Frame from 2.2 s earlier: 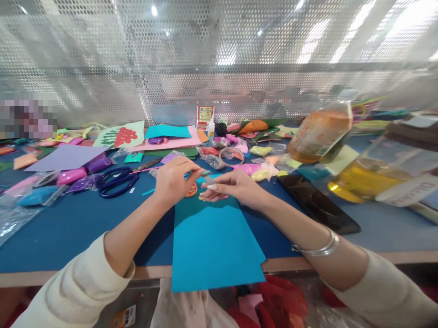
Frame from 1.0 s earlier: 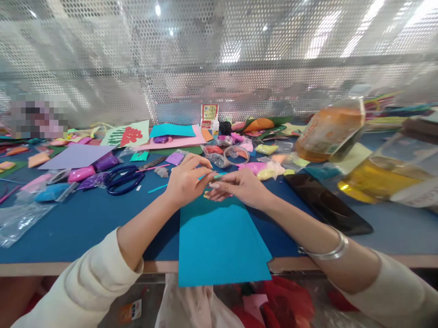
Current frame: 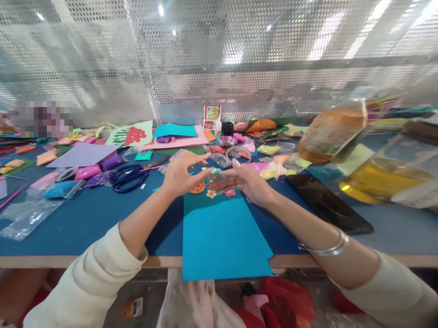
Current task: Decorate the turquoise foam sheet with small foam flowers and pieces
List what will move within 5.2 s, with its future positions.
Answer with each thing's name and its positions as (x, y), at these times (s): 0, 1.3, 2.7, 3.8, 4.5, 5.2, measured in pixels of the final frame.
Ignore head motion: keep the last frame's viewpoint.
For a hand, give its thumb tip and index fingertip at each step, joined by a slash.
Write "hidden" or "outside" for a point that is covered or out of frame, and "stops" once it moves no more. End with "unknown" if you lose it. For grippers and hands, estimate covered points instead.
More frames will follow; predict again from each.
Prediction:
small gray clay piece: (220, 173) (216, 176) (213, 180) (219, 175) (219, 169) (221, 169)
left hand: (214, 170)/(213, 158) (217, 170)/(217, 168) (222, 182)/(220, 163) (225, 182)/(224, 166) (220, 176)/(219, 167) (219, 174)/(219, 158)
right hand: (231, 164)/(212, 183) (217, 182)/(211, 185) (218, 185)/(207, 184) (222, 178)/(210, 179) (221, 174)/(209, 174) (221, 170)/(219, 174)

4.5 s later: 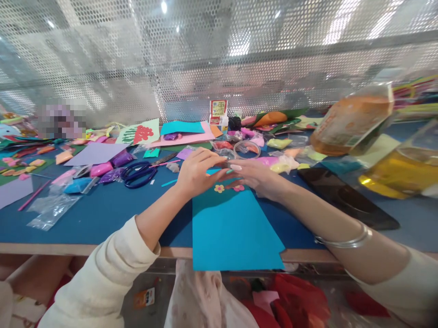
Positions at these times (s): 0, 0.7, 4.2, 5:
small gray clay piece: (228, 164) (229, 163) hidden (239, 170)
left hand: (229, 170)/(227, 162) (228, 169)/(228, 152) (270, 142)/(276, 106) (246, 173)/(249, 165)
right hand: (230, 169)/(217, 169) (230, 164)/(227, 169) unknown

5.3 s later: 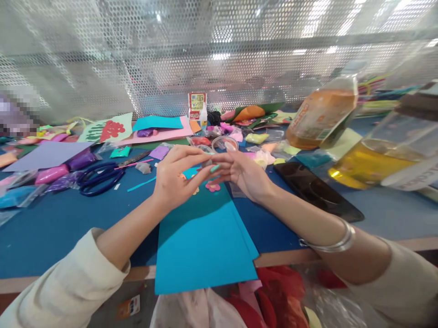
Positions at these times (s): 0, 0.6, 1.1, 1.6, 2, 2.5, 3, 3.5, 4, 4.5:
small gray clay piece: (205, 186) (199, 217) (206, 205) hidden hidden hidden hidden hidden (198, 209) (202, 210)
left hand: (212, 167)/(213, 160) (193, 237)/(201, 222) (197, 228)/(207, 209) (190, 257)/(205, 228) (196, 264)/(211, 226) (209, 270)/(222, 219) (213, 248)/(221, 208) (201, 268)/(208, 212) (189, 241)/(198, 197) (197, 250)/(207, 199)
right hand: (222, 146)/(207, 164) (224, 239)/(195, 168) (223, 223)/(202, 168) (222, 217)/(208, 167) (223, 218)/(210, 166) (224, 219)/(210, 167) (223, 219)/(210, 167) (222, 221)/(211, 167) (225, 219)/(212, 168) (227, 219)/(212, 168)

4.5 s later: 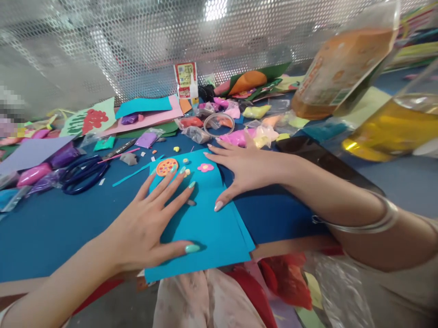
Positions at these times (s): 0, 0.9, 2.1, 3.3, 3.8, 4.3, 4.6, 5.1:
small gray clay piece: (191, 202) (192, 206) hidden (194, 205) (180, 232) (190, 209) (178, 230) (179, 221)
left hand: (188, 245)/(196, 190) (189, 253)/(195, 194) (168, 289)/(187, 255) (191, 242)/(198, 195) (166, 275)/(175, 229) (188, 245)/(191, 197) (178, 286)/(176, 233) (205, 275)/(210, 215)
right hand: (219, 210)/(204, 153) (222, 211)/(207, 154) (223, 216)/(209, 154) stops

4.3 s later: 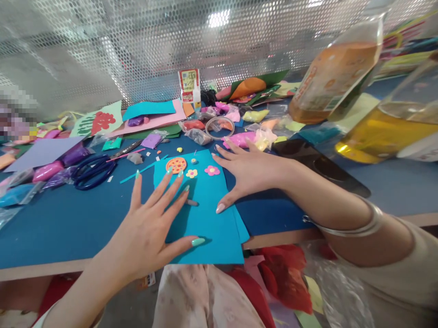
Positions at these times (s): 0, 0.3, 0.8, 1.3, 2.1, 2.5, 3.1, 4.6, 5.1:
small gray clay piece: (192, 203) (181, 222) (182, 214) (183, 207) (195, 153) (192, 169) (196, 158) stops
left hand: (190, 236)/(193, 192) (180, 271)/(179, 224) (204, 262)/(210, 209) (171, 230)/(185, 206) (206, 158)/(205, 140) (201, 168)/(203, 159) (195, 165)/(196, 157) (201, 167)/(200, 155) (194, 161)/(196, 156)
right hand: (221, 213)/(211, 155) (220, 211)/(210, 156) (220, 210)/(209, 157) (222, 211)/(204, 149) (199, 159)/(192, 154) (198, 175)/(199, 171) (199, 163)/(199, 162) (195, 167)/(192, 169) (196, 158)/(198, 165)

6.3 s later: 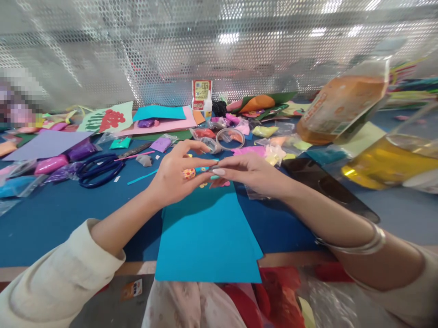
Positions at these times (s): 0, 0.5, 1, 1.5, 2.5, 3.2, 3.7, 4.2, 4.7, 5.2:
small gray clay piece: (213, 169) (208, 148) (216, 164) (213, 167) (210, 165) (210, 155) (206, 158) (213, 172) (217, 166) (211, 159)
left hand: (214, 173)/(216, 161) (198, 149)/(196, 145) (219, 172)/(218, 158) (218, 171)/(215, 163) (215, 169)/(212, 158) (205, 161)/(204, 149) (196, 152)/(195, 154) (213, 170)/(212, 170) (213, 167)/(217, 158) (210, 166)/(212, 157)
right hand: (215, 172)/(207, 176) (229, 148)/(217, 164) (219, 161)/(208, 169) (214, 169)/(207, 173) (215, 168)/(205, 172) (215, 163)/(200, 166) (215, 166)/(205, 170) (209, 181)/(205, 183) (210, 185)/(199, 174) (215, 178)/(202, 165)

